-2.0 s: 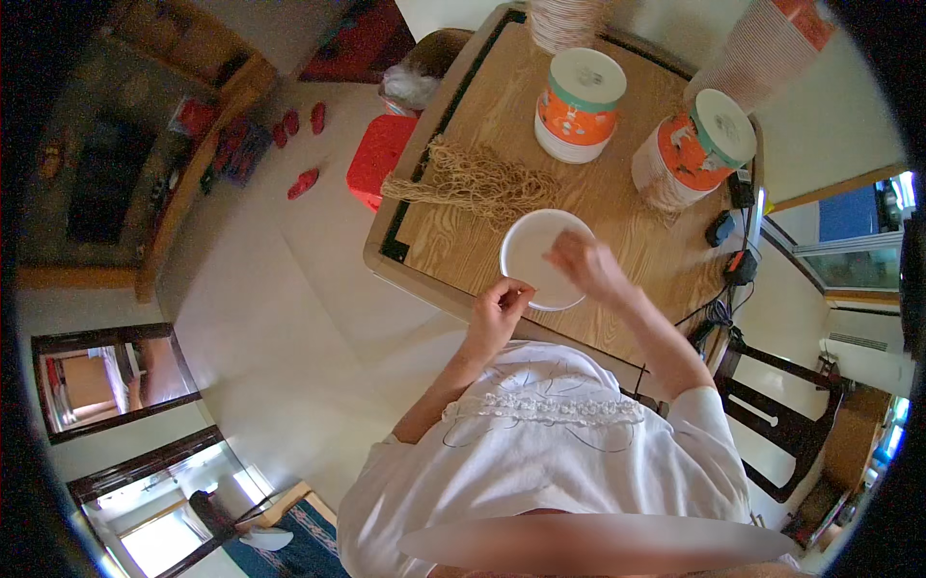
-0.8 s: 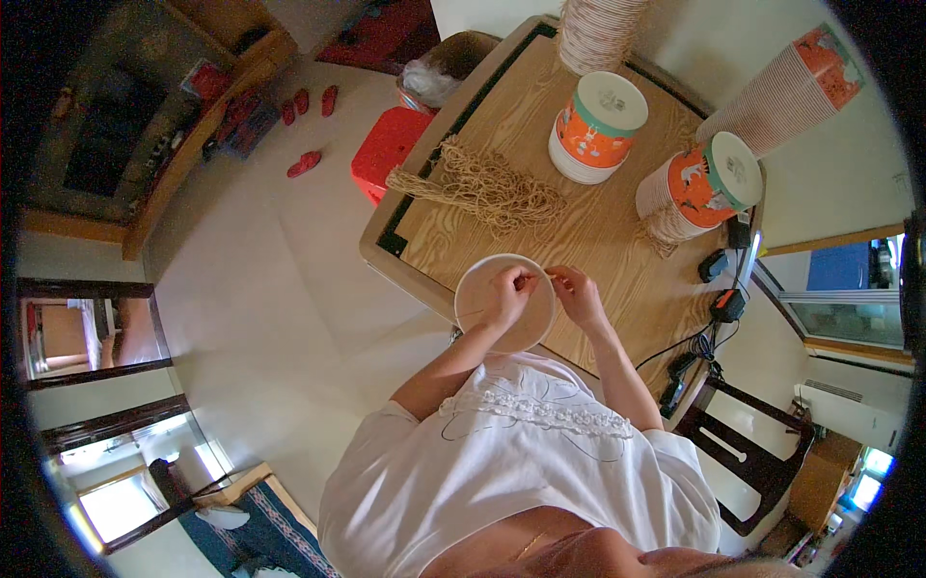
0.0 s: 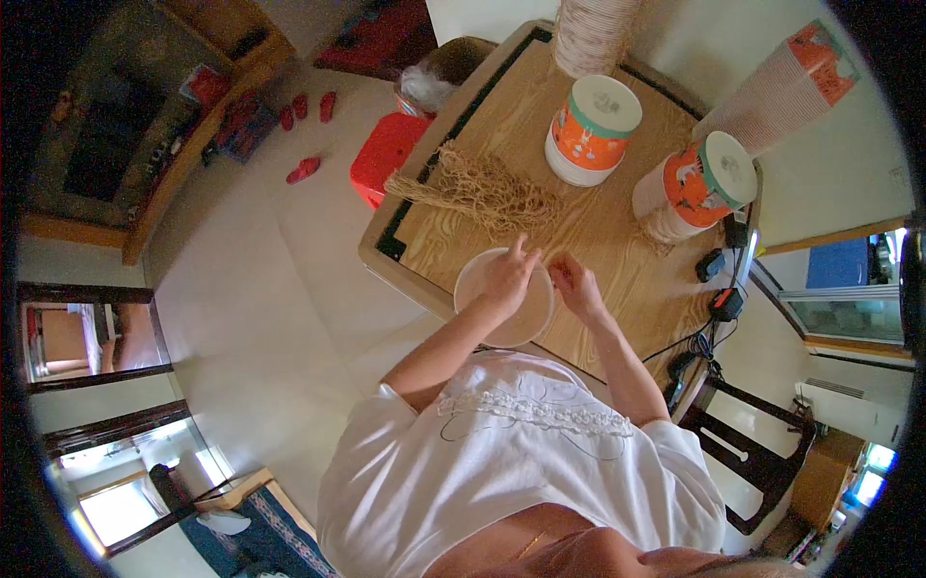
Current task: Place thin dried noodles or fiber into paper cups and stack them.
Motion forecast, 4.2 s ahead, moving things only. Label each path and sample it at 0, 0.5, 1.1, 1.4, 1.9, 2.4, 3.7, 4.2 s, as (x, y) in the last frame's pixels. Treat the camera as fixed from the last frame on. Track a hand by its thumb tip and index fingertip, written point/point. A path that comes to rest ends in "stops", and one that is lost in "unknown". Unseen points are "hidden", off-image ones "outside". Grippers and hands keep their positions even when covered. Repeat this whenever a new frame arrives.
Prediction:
orange paper tub with white interior: (503, 298) (550, 322) (566, 326) (567, 326) (567, 325) (570, 325) (558, 325) (560, 325)
left hand: (528, 267)/(533, 261) (548, 272)/(544, 270) (559, 276)/(553, 275) (559, 273)/(556, 276) (554, 272)/(548, 277) (554, 272)/(549, 278) (545, 279)/(545, 274) (547, 279)/(549, 277)

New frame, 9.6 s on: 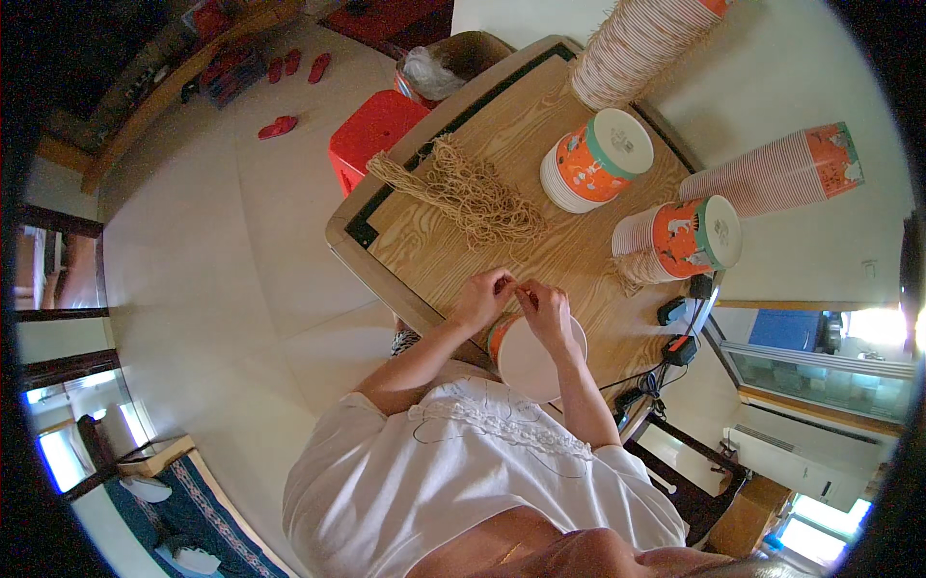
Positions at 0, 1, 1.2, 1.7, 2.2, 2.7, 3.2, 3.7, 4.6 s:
orange paper tub with white interior: (535, 354) (531, 350) (530, 350) (527, 344) (522, 345) (518, 347) (518, 347) (530, 340) (505, 328)
single strand of tan twine: (517, 288) (523, 281) (524, 278) (525, 281) (528, 287) (520, 287) (518, 288) (510, 279) (493, 257)
left hand: (513, 285)/(510, 282) (515, 278)/(515, 279) (517, 278)/(515, 274) (511, 275)/(511, 269) (524, 285)/(519, 286) (523, 279)/(521, 276) (520, 281)/(516, 278) (485, 265)/(484, 265) (480, 228)/(481, 213)
right hand: (520, 291)/(525, 290) (534, 286)/(536, 283) (532, 284)/(533, 281) (533, 289)/(536, 292) (538, 288)/(535, 298) (530, 292)/(529, 299) (533, 291)/(529, 298) (555, 293)/(552, 299) (515, 281)/(515, 271)

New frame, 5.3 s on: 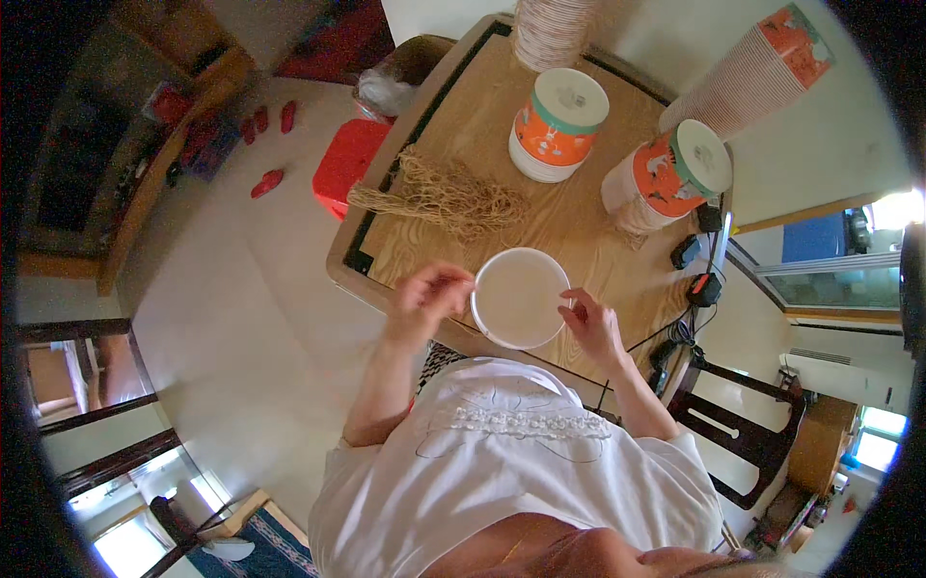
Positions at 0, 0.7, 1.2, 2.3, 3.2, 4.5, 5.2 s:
orange paper tub with white interior: (521, 298) (521, 300) (521, 299) (521, 299) (520, 298) (519, 298) (547, 320)
single strand of tan twine: (488, 292) (528, 299) (531, 306) (538, 303) (542, 293) (552, 268) (541, 264)
left hand: (463, 288)/(467, 279) (525, 305)/(522, 304) (522, 307)/(519, 306) (537, 304)/(533, 304) (545, 298)/(541, 297) (549, 270)/(544, 269) (541, 266)/(533, 260)
right hand: (564, 320)/(567, 302) (535, 304)/(534, 300) (540, 307)/(539, 310) (548, 305)/(547, 300) (557, 299)/(556, 297) (561, 268)/(556, 263) (555, 262)/(555, 260)

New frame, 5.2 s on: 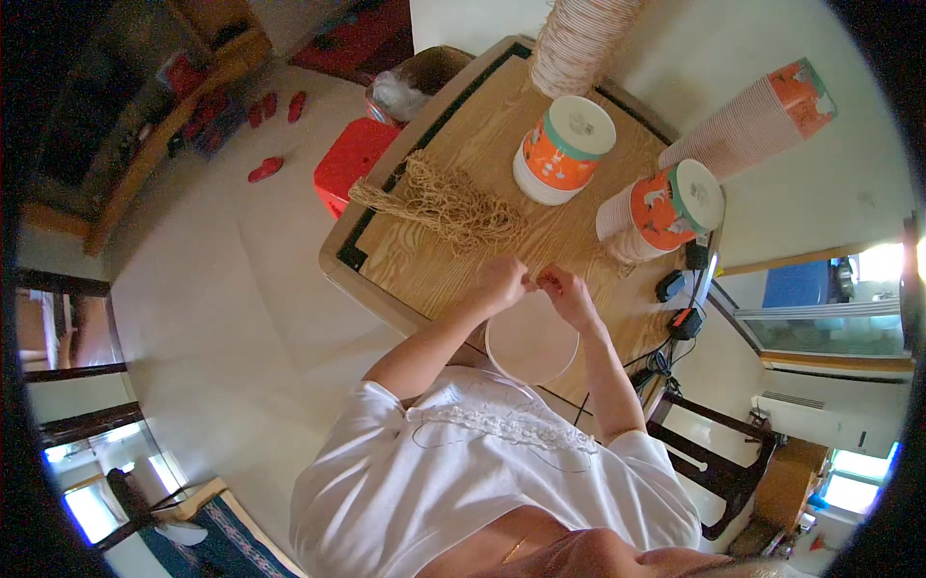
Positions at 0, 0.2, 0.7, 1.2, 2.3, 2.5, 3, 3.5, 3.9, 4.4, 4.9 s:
single strand of tan twine: (531, 280) (529, 284) (521, 290) (524, 290) (521, 298) (521, 300) (523, 301) (516, 303) stops
left hand: (530, 283)/(523, 276) (527, 288)/(524, 286) (528, 300)/(527, 300) (525, 300)/(524, 301) (515, 307)/(518, 300) (520, 302)/(517, 304) (521, 303)/(520, 307) (512, 298)/(518, 301) (516, 301)/(520, 303) (516, 301)/(518, 299) (515, 301)/(514, 298)
right hand: (545, 280)/(545, 278) (538, 288)/(537, 284) (532, 278)/(538, 283) (530, 286)/(536, 289) (528, 293)/(529, 292) (527, 295)/(528, 292) stops

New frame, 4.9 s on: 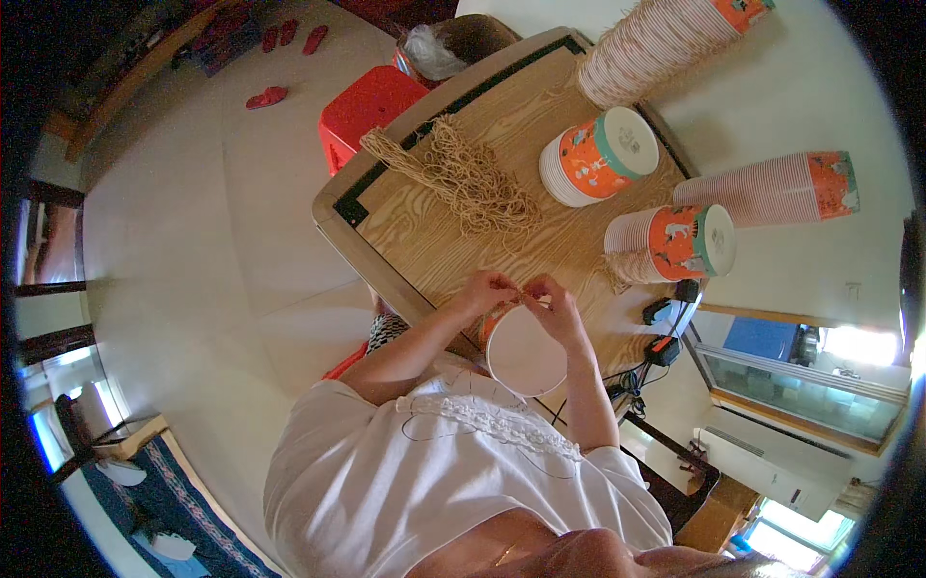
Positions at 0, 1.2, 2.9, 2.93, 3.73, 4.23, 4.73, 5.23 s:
left hand: (517, 296)/(515, 291) (520, 303)/(520, 297) (509, 295)/(509, 298) (509, 294)/(509, 298) (507, 289)/(508, 294) (505, 284)/(506, 290) (516, 281)/(511, 285) (512, 272)/(506, 272)
right hand: (528, 296)/(530, 290) (528, 299)/(534, 293) (522, 301)/(524, 297) (522, 301)/(524, 297) (523, 298)/(521, 293) (524, 300)/(524, 295) (538, 278)/(534, 282) (537, 285)/(538, 289)

